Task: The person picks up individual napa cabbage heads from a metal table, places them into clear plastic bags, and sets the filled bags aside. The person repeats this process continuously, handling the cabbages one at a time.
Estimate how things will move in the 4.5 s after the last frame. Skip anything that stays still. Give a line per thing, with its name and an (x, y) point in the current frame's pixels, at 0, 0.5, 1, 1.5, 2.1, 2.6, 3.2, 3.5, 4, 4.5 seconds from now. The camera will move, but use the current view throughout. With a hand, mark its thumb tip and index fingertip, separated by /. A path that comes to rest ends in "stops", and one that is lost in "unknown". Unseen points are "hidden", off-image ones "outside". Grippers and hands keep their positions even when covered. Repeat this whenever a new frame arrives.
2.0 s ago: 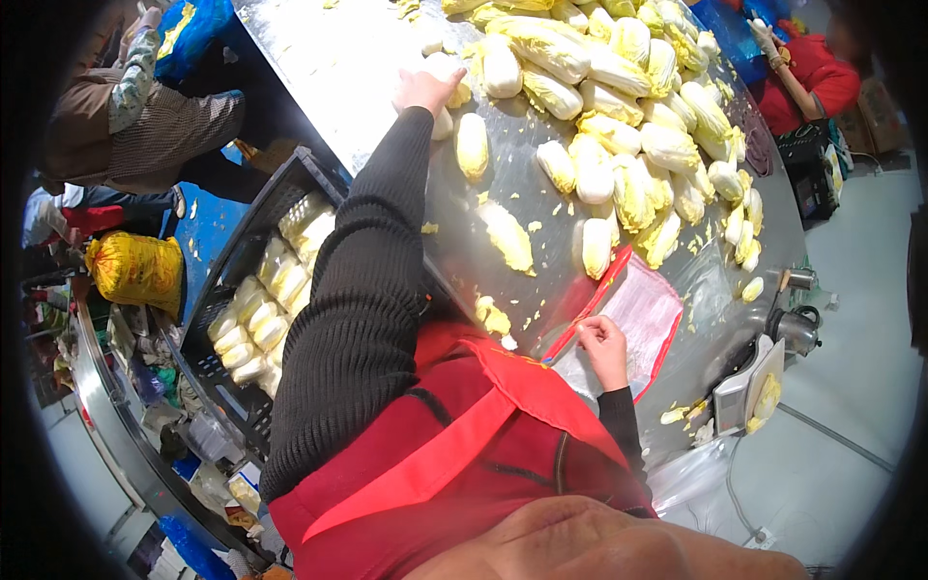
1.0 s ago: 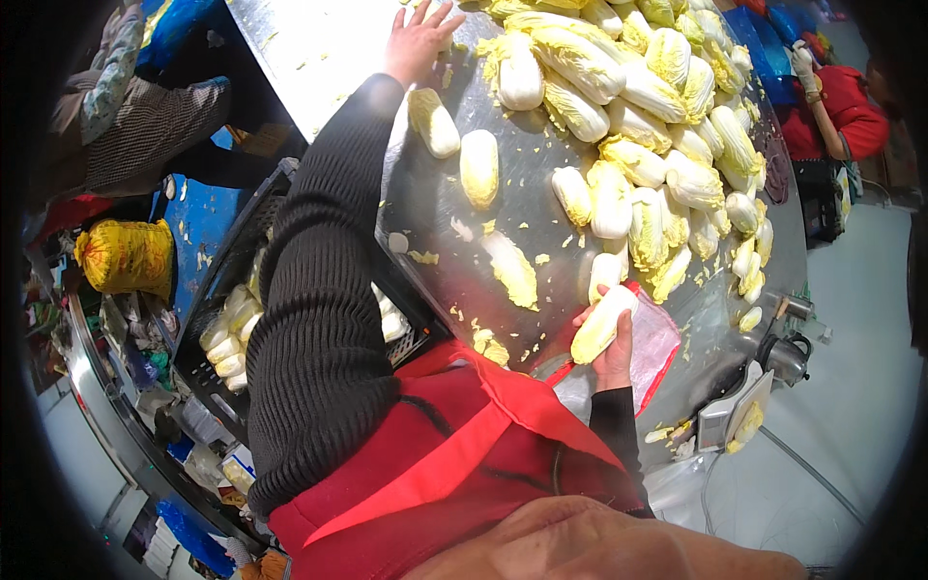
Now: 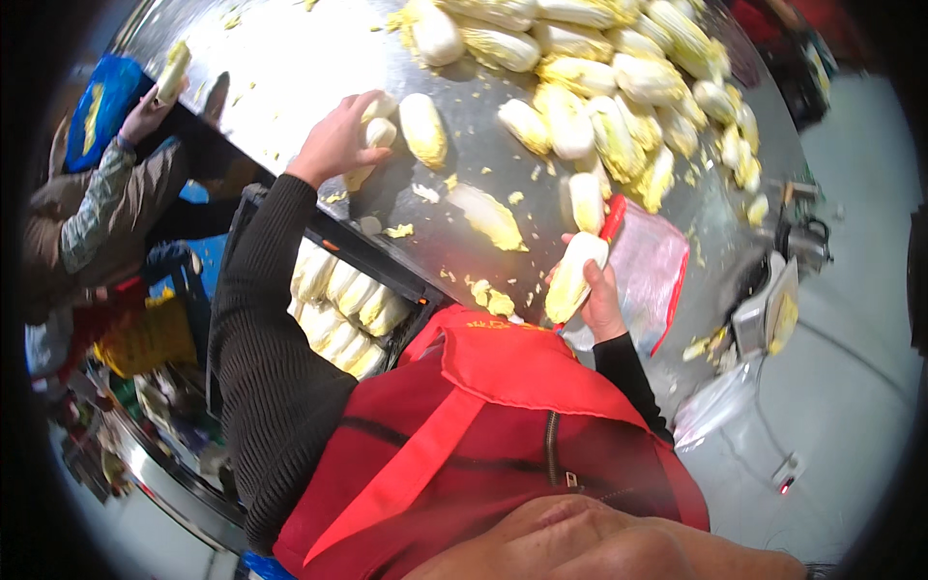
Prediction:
small pale napa cabbage: (574, 275) (571, 291) (632, 285) (626, 250) (635, 253) (636, 250) (644, 246) hidden hidden hidden
small pale napa cabbage: (380, 133) (416, 150) (636, 282) (618, 236) (614, 229) (621, 239) (617, 242) hidden hidden hidden
small pale napa cabbage: (360, 162) (414, 206) (652, 271) (621, 241) (620, 238) (621, 235) (623, 239) hidden hidden hidden
red and white plastic wrapping sheet: (638, 275) (638, 275) (638, 275) (638, 275) (638, 275) (626, 297) (631, 296) (639, 291) (650, 310) (653, 361)
clear plastic bag: hidden hidden (718, 314) (718, 314) (718, 314) (718, 314) (718, 314) (718, 314) (718, 314) (700, 300)
left hand: (383, 149)/(382, 91) (434, 174)/(414, 114) (660, 264)/(658, 250) (638, 228)/(628, 212) (621, 226)/(620, 196) (610, 222)/(640, 195) (615, 231)/(612, 219) (614, 243)/(620, 237) (609, 287)/(624, 271) (657, 259)/(660, 255)
right hand: (591, 259)/(569, 239) (568, 274)/(572, 263) (649, 269)/(642, 258) (631, 244)/(635, 238) (638, 247)/(651, 239) (643, 249)/(661, 235) (643, 251)/(655, 236) (607, 270)/(655, 234) (610, 290)/(633, 258) (618, 368)/(642, 349)

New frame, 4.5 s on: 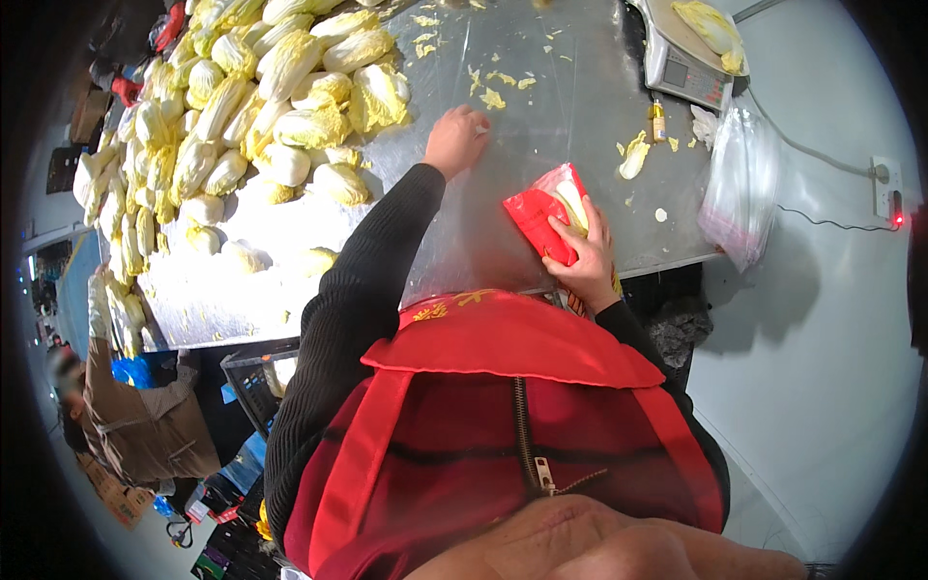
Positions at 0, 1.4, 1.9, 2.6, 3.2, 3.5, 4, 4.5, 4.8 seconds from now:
red and white plastic wrapping sheet: (557, 225) (558, 199) (554, 218) (537, 194) (517, 168) (509, 175) (410, 184) (379, 187) (496, 23)
clear plastic bag: (519, 123) (506, 110) (514, 104) (516, 104) (505, 146) (497, 157) (410, 238) (423, 201) (430, 159)
left hand: (482, 134)/(481, 128) (512, 137)/(513, 133) (533, 135)/(530, 131) (478, 87)/(433, 63) (530, 204)/(514, 151) (515, 208)/(508, 164) (387, 206)/(469, 185) (436, 187)/(398, 140) (425, 174)/(403, 143)
right hand: (551, 259)/(550, 221) (544, 212)/(558, 169) (543, 214)/(549, 169) (535, 183)/(548, 144) (516, 142)/(515, 99) (506, 144)/(505, 103) (459, 188)/(435, 148) (411, 127)/(418, 120) outside

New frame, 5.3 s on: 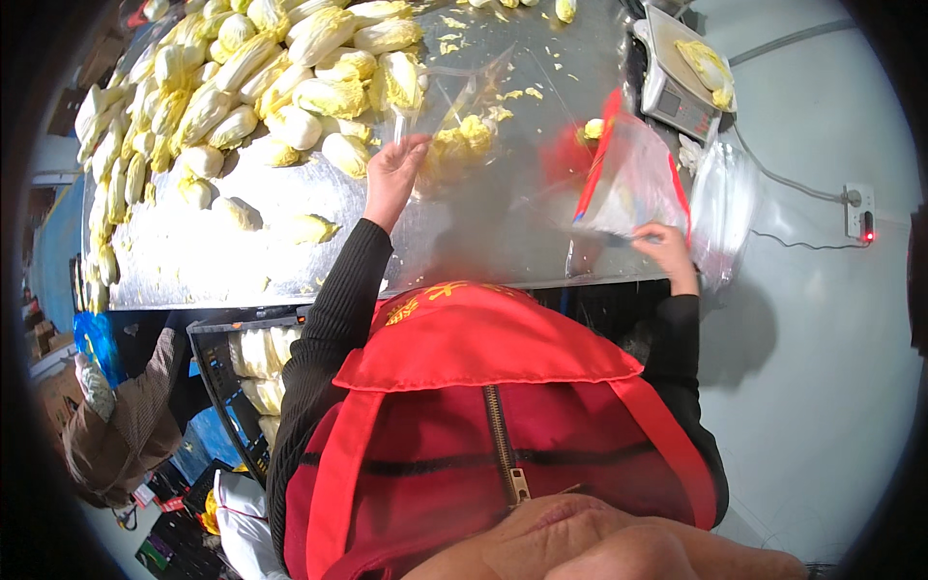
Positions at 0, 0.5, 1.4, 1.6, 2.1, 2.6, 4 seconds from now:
small pale napa cabbage: (236, 213) (236, 213) (236, 213) (231, 210) (287, 187) (514, 245) (459, 179)
clear plastic bag: (457, 123) (450, 120) (438, 196) (438, 196) (438, 196) (451, 195) (472, 186)
left hand: (422, 146)/(426, 139) (421, 142)/(430, 138) (388, 227)/(393, 199) (252, 196)/(220, 202) (304, 202)/(278, 174) (440, 239)/(449, 220) (434, 138)/(426, 143)
right hand: (636, 246)/(635, 237) (508, 96)/(501, 70) (553, 205)/(544, 204) (539, 182)/(535, 178) (429, 196)/(417, 185) (525, 237)/(507, 224) (466, 180)/(476, 163)

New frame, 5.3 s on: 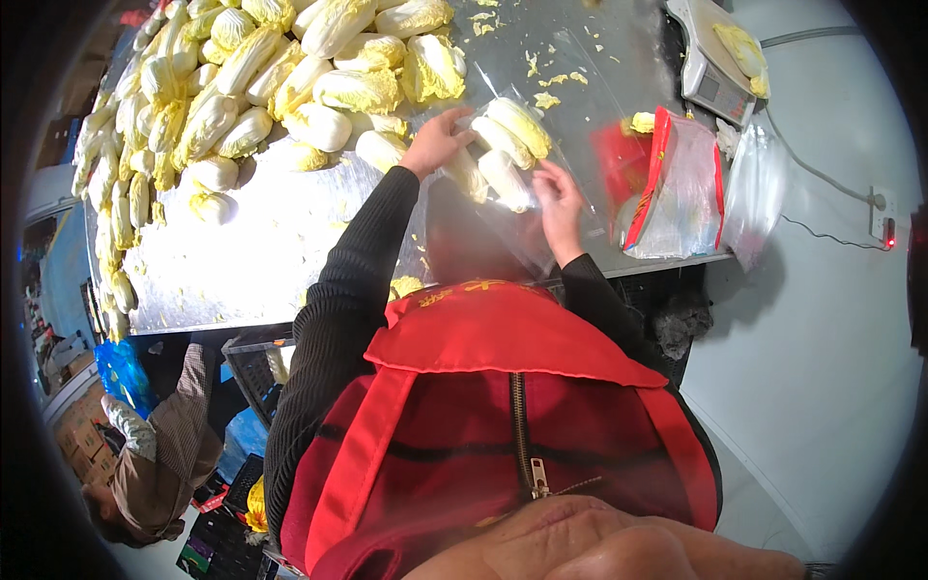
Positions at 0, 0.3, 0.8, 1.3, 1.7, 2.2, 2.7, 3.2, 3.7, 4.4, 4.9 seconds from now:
small pale napa cabbage: (519, 128) (512, 132) (508, 119) (518, 118) (511, 112) (516, 110) (515, 106) (515, 101) (516, 104) (518, 113) (518, 113)
small pale napa cabbage: (465, 173) (460, 180) (464, 174) (474, 175) (461, 166) (459, 161) (433, 133) (438, 123) (439, 125) (440, 134) (440, 134)
small pale napa cabbage: (500, 141) (490, 138) (494, 136) (502, 133) (495, 124) (495, 121) (494, 114) (492, 107) (494, 111) stops
small pale napa cabbage: (505, 180) (493, 185) (501, 178) (501, 163) (485, 149) (483, 146) (474, 129) (466, 113) (466, 114) stops
clear plastic bag: (510, 177) (502, 179) (512, 168) (511, 167) (506, 163) (509, 157) (501, 154) (493, 161) stops
left hand: (471, 132)/(466, 112) (478, 138)/(468, 112) (476, 135)/(469, 110) (471, 138)/(471, 108) (477, 142)/(470, 101) (472, 128)/(458, 89) (499, 136)/(499, 97) (465, 182)/(444, 159) (439, 195)/(440, 202) (461, 224)/(465, 227) (460, 223)/(462, 229)
right hand: (529, 182)/(537, 160) (503, 183)/(509, 168) (520, 157)/(539, 134) (510, 189)/(515, 160) (492, 174)/(494, 144) (495, 178)/(498, 143) (497, 174)/(496, 153) (560, 172)/(559, 178) (572, 183)/(569, 186) (489, 239)/(486, 232) (487, 247)/(494, 246)

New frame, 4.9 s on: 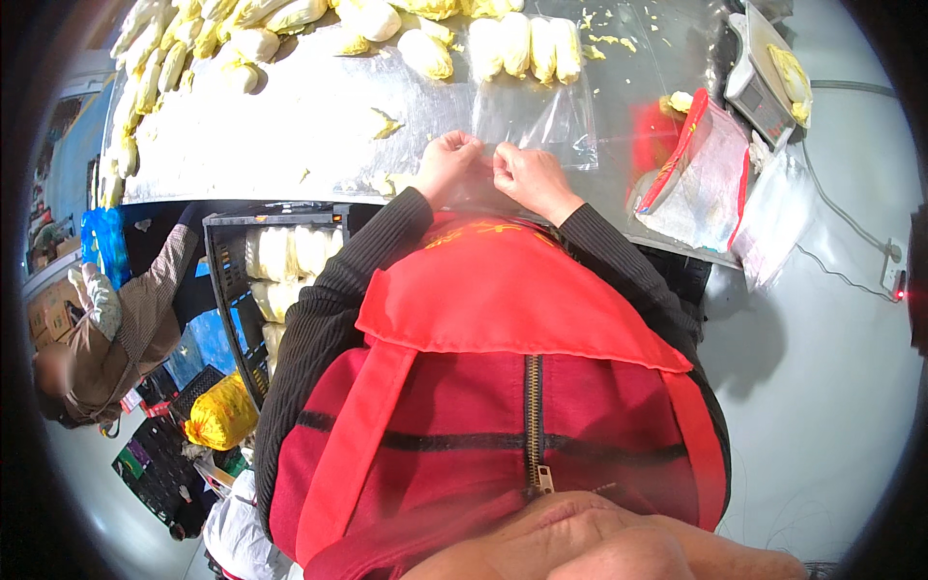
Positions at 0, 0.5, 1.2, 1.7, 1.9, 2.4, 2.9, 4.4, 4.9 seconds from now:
small pale napa cabbage: (566, 49) (566, 49) (568, 53) (569, 57) (573, 53) (586, 76) (562, 156) hidden hidden
small pale napa cabbage: (486, 48) (486, 48) (488, 48) (491, 48) (492, 45) (497, 55) (480, 143) hidden hidden
small pale napa cabbage: (542, 48) (542, 48) (543, 52) (545, 53) (549, 50) (557, 72) (538, 153) hidden hidden
small pale napa cabbage: (515, 45) (515, 45) (516, 47) (519, 48) (521, 44) (526, 65) (511, 146) hidden hidden
clear plastic bag: (532, 96) (528, 99) (528, 108) (527, 106) (532, 101) (540, 70) (519, 157) (530, 175) (378, 212)
left hand: (481, 140)/(481, 147) (459, 130)/(454, 123) (466, 105)/(474, 95) (464, 114)/(469, 103) (465, 106)/(468, 98) (473, 12)/(475, 20) (453, 159)/(454, 166) (553, 157)/(526, 146) (375, 222)/(352, 214)
right hand: (502, 170)/(509, 173) (621, 307)/(628, 303) (594, 96)/(590, 103) (589, 136)/(589, 123) (602, 120)/(601, 111) (634, 43)/(623, 47) (586, 161)/(577, 174) (549, 139)/(550, 141) (461, 117)/(451, 111)

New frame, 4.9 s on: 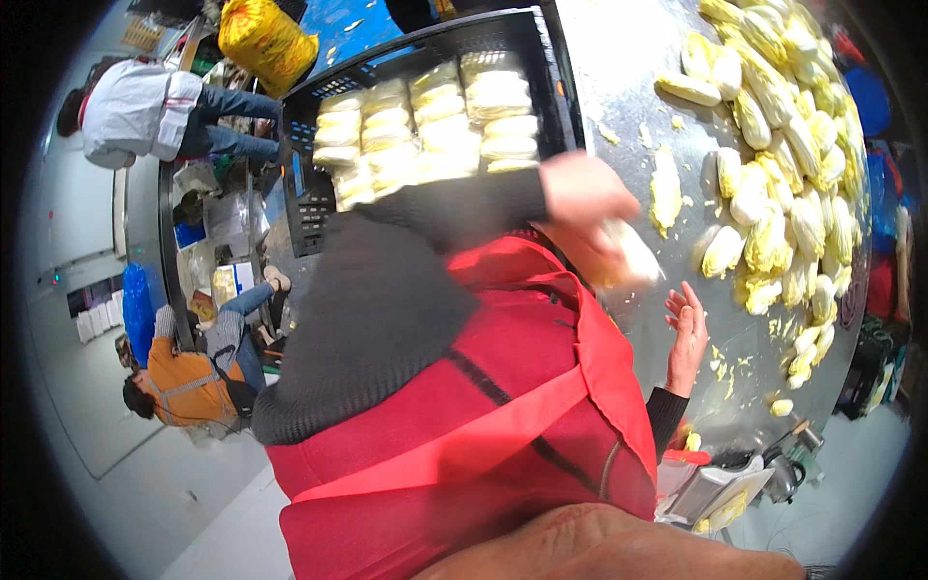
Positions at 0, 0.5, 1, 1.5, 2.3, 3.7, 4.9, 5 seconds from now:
red and white plastic wrapping sheet: (679, 478) (679, 478) (679, 478) (648, 467) (702, 362) (678, 371) stops
clear plastic bag: (616, 254) (360, 209) (374, 198) hidden hidden hidden hidden hidden
slender napa cabbage: (687, 90) (687, 90) (687, 90) (687, 90) (687, 90) (710, 115) (727, 279) (727, 279)
small yellowish napa cabbage: hidden hidden hidden hidden hidden (737, 276) (730, 305) (730, 305)
left hand: (608, 254)/(606, 222) (367, 196)/(364, 180) (369, 212)/(370, 188) (593, 69)/(581, 65) (658, 70)/(678, 65) (693, 130)/(706, 104) (780, 300)/(802, 298) (794, 311)/(809, 308)
right hand: (687, 306)/(683, 288) (638, 286)/(638, 272) (648, 318)/(649, 312) (662, 446)/(665, 459) (676, 332)/(701, 331) (725, 275)/(750, 277) (749, 364)/(752, 364) (767, 375)/(770, 377)

